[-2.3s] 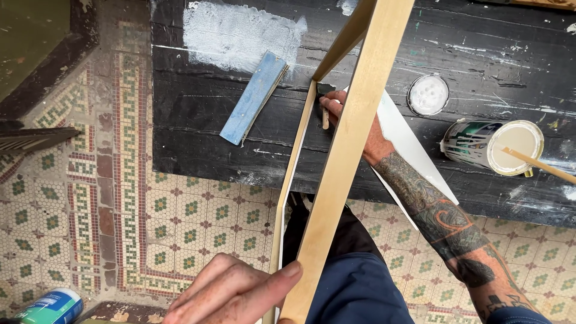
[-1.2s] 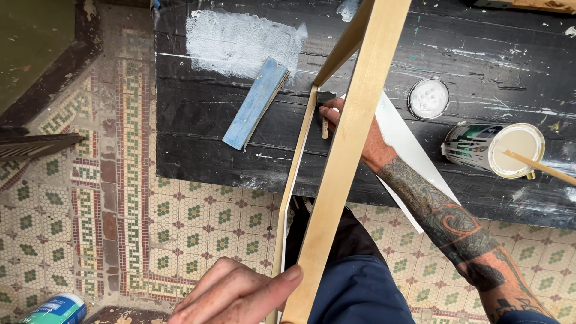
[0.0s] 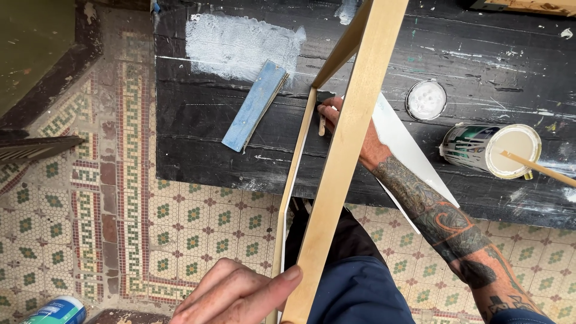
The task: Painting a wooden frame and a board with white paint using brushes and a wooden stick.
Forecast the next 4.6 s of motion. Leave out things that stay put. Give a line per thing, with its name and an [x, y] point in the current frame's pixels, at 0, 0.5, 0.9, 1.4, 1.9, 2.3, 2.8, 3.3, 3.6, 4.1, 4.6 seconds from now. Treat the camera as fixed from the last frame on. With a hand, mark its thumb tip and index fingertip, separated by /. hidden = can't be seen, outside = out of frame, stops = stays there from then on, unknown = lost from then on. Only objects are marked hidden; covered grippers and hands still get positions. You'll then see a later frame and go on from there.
light wooden frame: [342, 157] [350, 157] [347, 157] [291, 147] [230, 132] [247, 144] [328, 169] [361, 148] [361, 146] stops
black foam brush with wooden handle: [322, 110] [328, 111] [324, 119] [444, 209] [470, 199] [472, 202] [402, 151] [334, 114] [335, 112] [337, 109] [331, 119]
left hand: [289, 307]/[306, 267] [283, 312]/[302, 261] [296, 322]/[291, 250] [262, 310]/[261, 250] [214, 279]/[205, 221] [229, 287]/[222, 223] [290, 310]/[298, 254] [296, 285]/[319, 264] [298, 286]/[321, 270] [299, 286]/[320, 268] [300, 283]/[318, 264]
right hand: [324, 117]/[320, 107] [326, 114]/[321, 109] [329, 125]/[320, 117] [442, 214]/[446, 208] [467, 202]/[471, 199] [469, 203]/[472, 200] [403, 151]/[403, 146] [332, 115]/[335, 112] [332, 116]/[337, 114] [330, 117]/[335, 116] [331, 122]/[326, 111]

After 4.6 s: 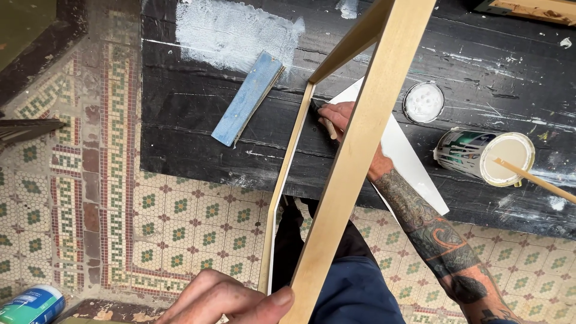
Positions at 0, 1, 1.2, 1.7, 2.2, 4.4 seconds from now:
light wooden frame: [356, 153] [352, 155] [350, 152] [339, 160] [335, 163] [126, 102]
black foam brush with wooden handle: [324, 119] [322, 107] [316, 130] [316, 119] [314, 124] [431, 77]
left hand: [283, 304]/[304, 286] [270, 302]/[300, 294] [271, 306]/[299, 288] [263, 303]/[285, 283] [257, 298]/[284, 283] [116, 293]/[97, 228]
right hand: [323, 122]/[319, 110] [323, 110]/[314, 99] [317, 134]/[308, 123] [313, 124]/[307, 115] [311, 130]/[307, 120] [423, 80]/[422, 68]

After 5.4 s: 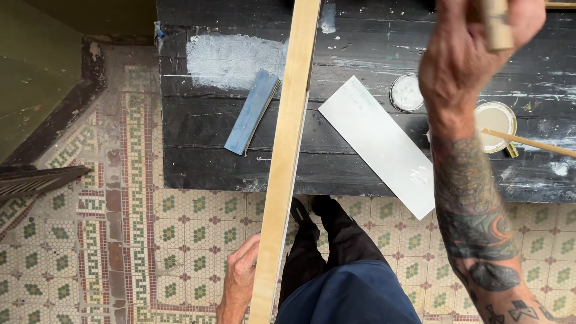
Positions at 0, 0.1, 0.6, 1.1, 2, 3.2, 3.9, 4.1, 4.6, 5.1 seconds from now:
light wooden frame: [286, 148] [287, 143] [315, 148] [322, 147] [326, 147] [273, 166] [274, 181] [284, 202] [284, 208] [285, 210]
black foam brush with wooden handle: [436, 46] [441, 46] [333, 131] [310, 106] [310, 127] [452, 184] [463, 189] [432, 199] [284, 230] [284, 229]
left hand: [276, 256]/[272, 237] [277, 256]/[273, 238] [275, 251]/[279, 238] [274, 249]/[279, 238] [277, 247]/[280, 239] [262, 220]/[261, 191] [266, 222]/[263, 181] [276, 221]/[273, 181] [272, 219]/[278, 183] [273, 218]/[278, 183]

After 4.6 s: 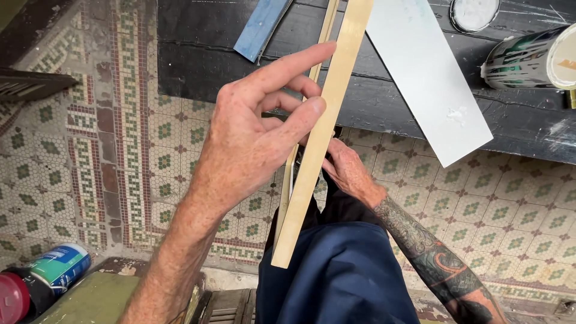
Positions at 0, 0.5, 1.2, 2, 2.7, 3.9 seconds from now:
black foam brush with wooden handle: [301, 153] [300, 153] [301, 150] [300, 154] [304, 147] [337, 146]
right hand: [314, 154]/[306, 138] [307, 154]/[297, 136] [305, 156]/[295, 138] [307, 165]/[304, 137] [306, 153]/[301, 130] [312, 148]/[309, 134]

